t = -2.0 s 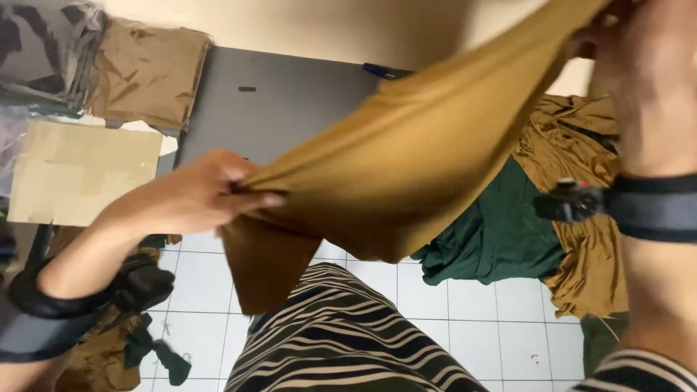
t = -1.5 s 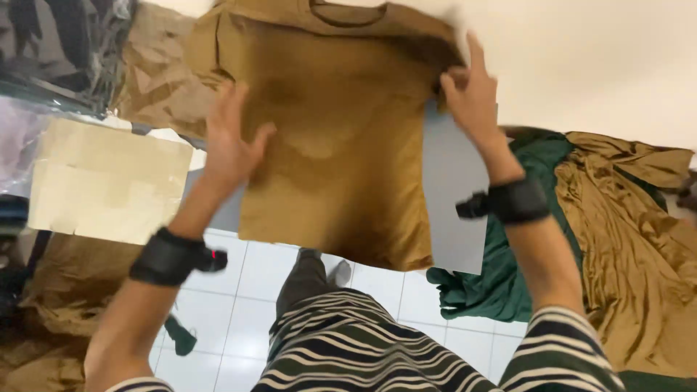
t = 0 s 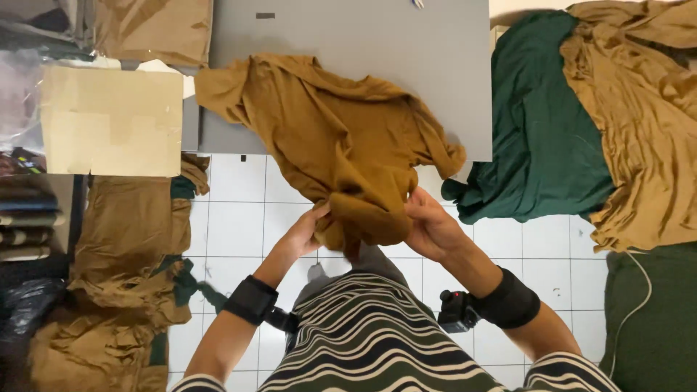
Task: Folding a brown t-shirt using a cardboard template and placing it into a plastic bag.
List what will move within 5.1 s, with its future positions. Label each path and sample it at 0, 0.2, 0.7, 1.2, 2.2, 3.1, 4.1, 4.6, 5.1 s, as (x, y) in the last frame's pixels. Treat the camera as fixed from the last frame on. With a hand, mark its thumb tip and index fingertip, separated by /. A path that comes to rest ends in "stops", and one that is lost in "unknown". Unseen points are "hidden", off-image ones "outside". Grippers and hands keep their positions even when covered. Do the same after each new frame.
brown t-shirt: (343, 142) (336, 177) (380, 286) (411, 347) (430, 323) (430, 334) (377, 322) (394, 284) (411, 284)
left hand: (328, 206)/(340, 205) (308, 269)/(295, 224) (317, 376)/(317, 346) (311, 357)/(313, 342) (334, 305)/(337, 302) (339, 333)/(327, 327) (449, 356)/(443, 352) (454, 316)/(447, 325) (447, 322)/(428, 321)
right hand: (404, 202)/(384, 174) (426, 232)/(419, 205) outside/(462, 350) (499, 336)/(489, 324) (540, 302)/(530, 307) (511, 306)/(509, 306) (459, 363)/(449, 348) (459, 341)/(448, 331) (455, 298)/(455, 302)

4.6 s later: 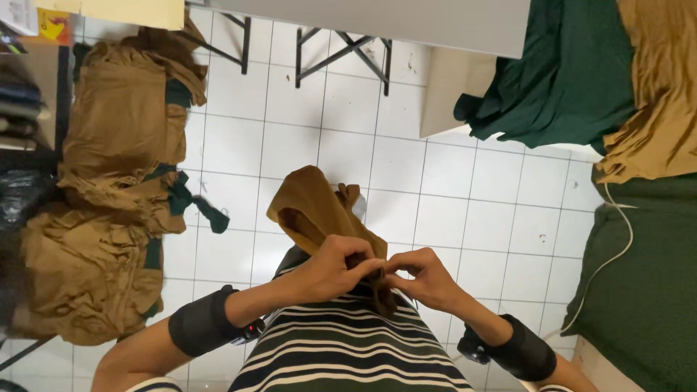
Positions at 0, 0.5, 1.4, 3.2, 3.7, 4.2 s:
brown t-shirt: (325, 216) (347, 218) (384, 129) outside outside outside
left hand: (378, 261)/(371, 268) (373, 265)/(354, 260) (215, 72)/(220, 66) outside unknown
right hand: (383, 285)/(376, 273) (391, 241)/(389, 245) (565, 153)/(558, 138) unknown

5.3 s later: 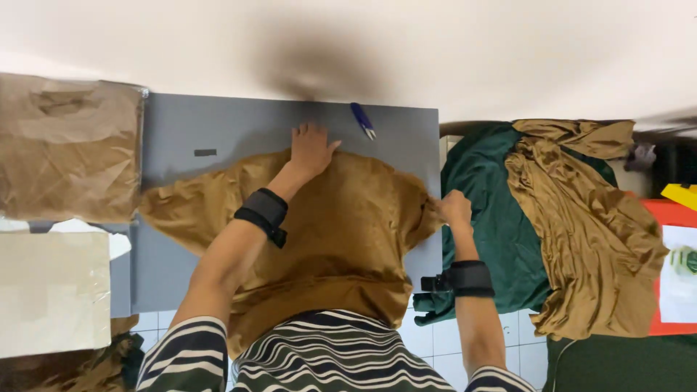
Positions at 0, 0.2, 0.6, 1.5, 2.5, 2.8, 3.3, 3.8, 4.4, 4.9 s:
brown t-shirt: (321, 229) (326, 222) (333, 226) (343, 236) (359, 245) (334, 215) (336, 209) (342, 232) (319, 240) (298, 243)
left hand: (337, 143)/(323, 134) (352, 142)/(334, 131) (351, 152)/(345, 148) (362, 161)/(350, 154) (445, 183)/(440, 174) (478, 201)/(471, 187) (473, 207)/(470, 198) (446, 164)/(441, 158) (234, 194)/(224, 184) (201, 184)/(200, 176)
right hand: (432, 199)/(446, 204) (433, 205)/(448, 207) (445, 199)/(444, 188) (455, 197)/(463, 204) (458, 214)/(457, 218) (471, 216)/(474, 209) (481, 222)/(497, 209) (464, 226)/(475, 219) (397, 187)/(403, 176) (390, 175)/(401, 168)

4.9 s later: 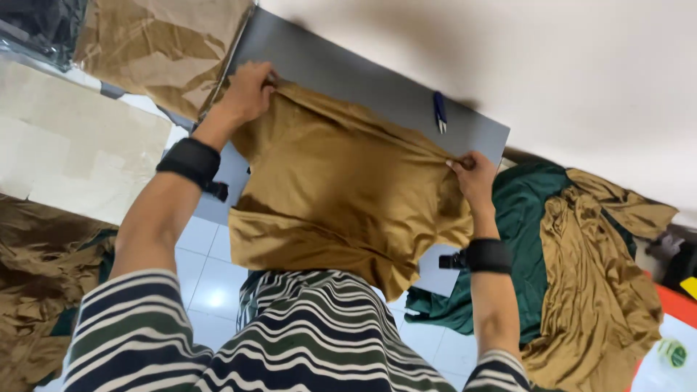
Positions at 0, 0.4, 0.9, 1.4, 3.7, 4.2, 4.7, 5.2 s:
brown t-shirt: (338, 185) (354, 191) (352, 186) (359, 182) (549, 17) (205, 94) (300, 73) (348, 139)
left hand: (270, 85)/(274, 78) (331, 105)/(324, 95) (322, 96)/(318, 80) (261, 239)/(263, 220) unknown
right hand: (448, 160)/(461, 159) (445, 159)/(453, 152) (443, 162)/(450, 154) (410, 276)/(414, 263) outside outside outside (479, 139)/(491, 133)

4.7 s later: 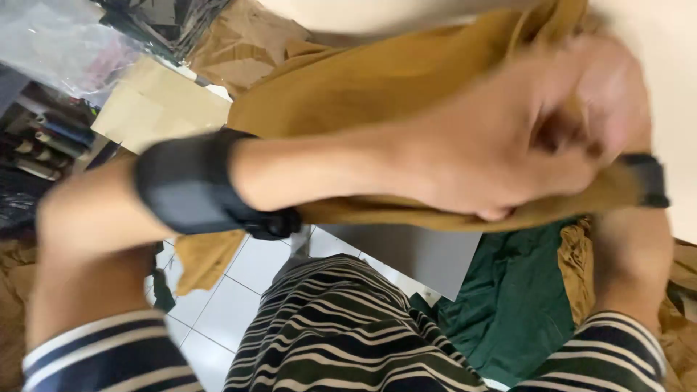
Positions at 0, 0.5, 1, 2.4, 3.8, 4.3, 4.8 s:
brown t-shirt: (359, 98) (381, 167) (388, 161) (413, 159) (389, 211) (410, 189) (419, 160)
right hand: (568, 59)/(566, 50) (493, 182)/(503, 179) (440, 213)/(458, 197) (489, 176)/(511, 165) (467, 335)/(473, 333) (460, 241)/(482, 222) (480, 174)/(502, 160)

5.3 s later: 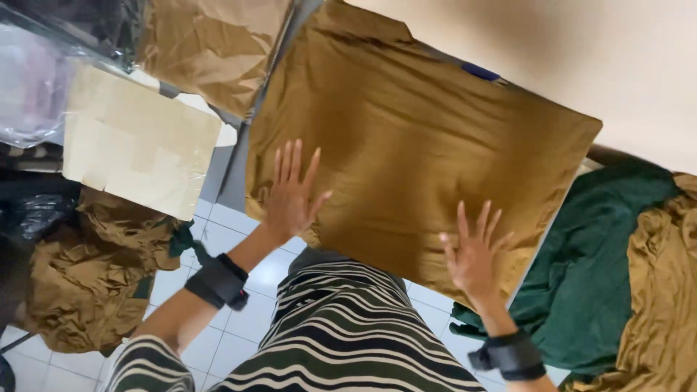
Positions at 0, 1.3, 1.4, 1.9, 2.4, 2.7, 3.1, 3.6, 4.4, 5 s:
cardboard folding template: (144, 142) (128, 134) (251, 149) (439, 295) (454, 264) (410, 179) (410, 168) (423, 168) (415, 154) (416, 154)
left hand: (329, 184)/(312, 143) (137, 192)/(152, 147) (271, 270)/(300, 250) outside (275, 129)/(337, 117) (312, 189)/(318, 170) (304, 164)/(308, 151) (304, 141)/(288, 129) (300, 160)/(296, 164) (291, 162)/(282, 165)
right hand: (447, 231)/(470, 201) (489, 245)/(515, 231) (462, 219)/(465, 212) (495, 287)/(558, 246) outside/(535, 371) (428, 247)/(418, 226) (487, 237)/(515, 238) (509, 239)/(513, 232) (541, 223)/(538, 223) (557, 224)/(571, 237)

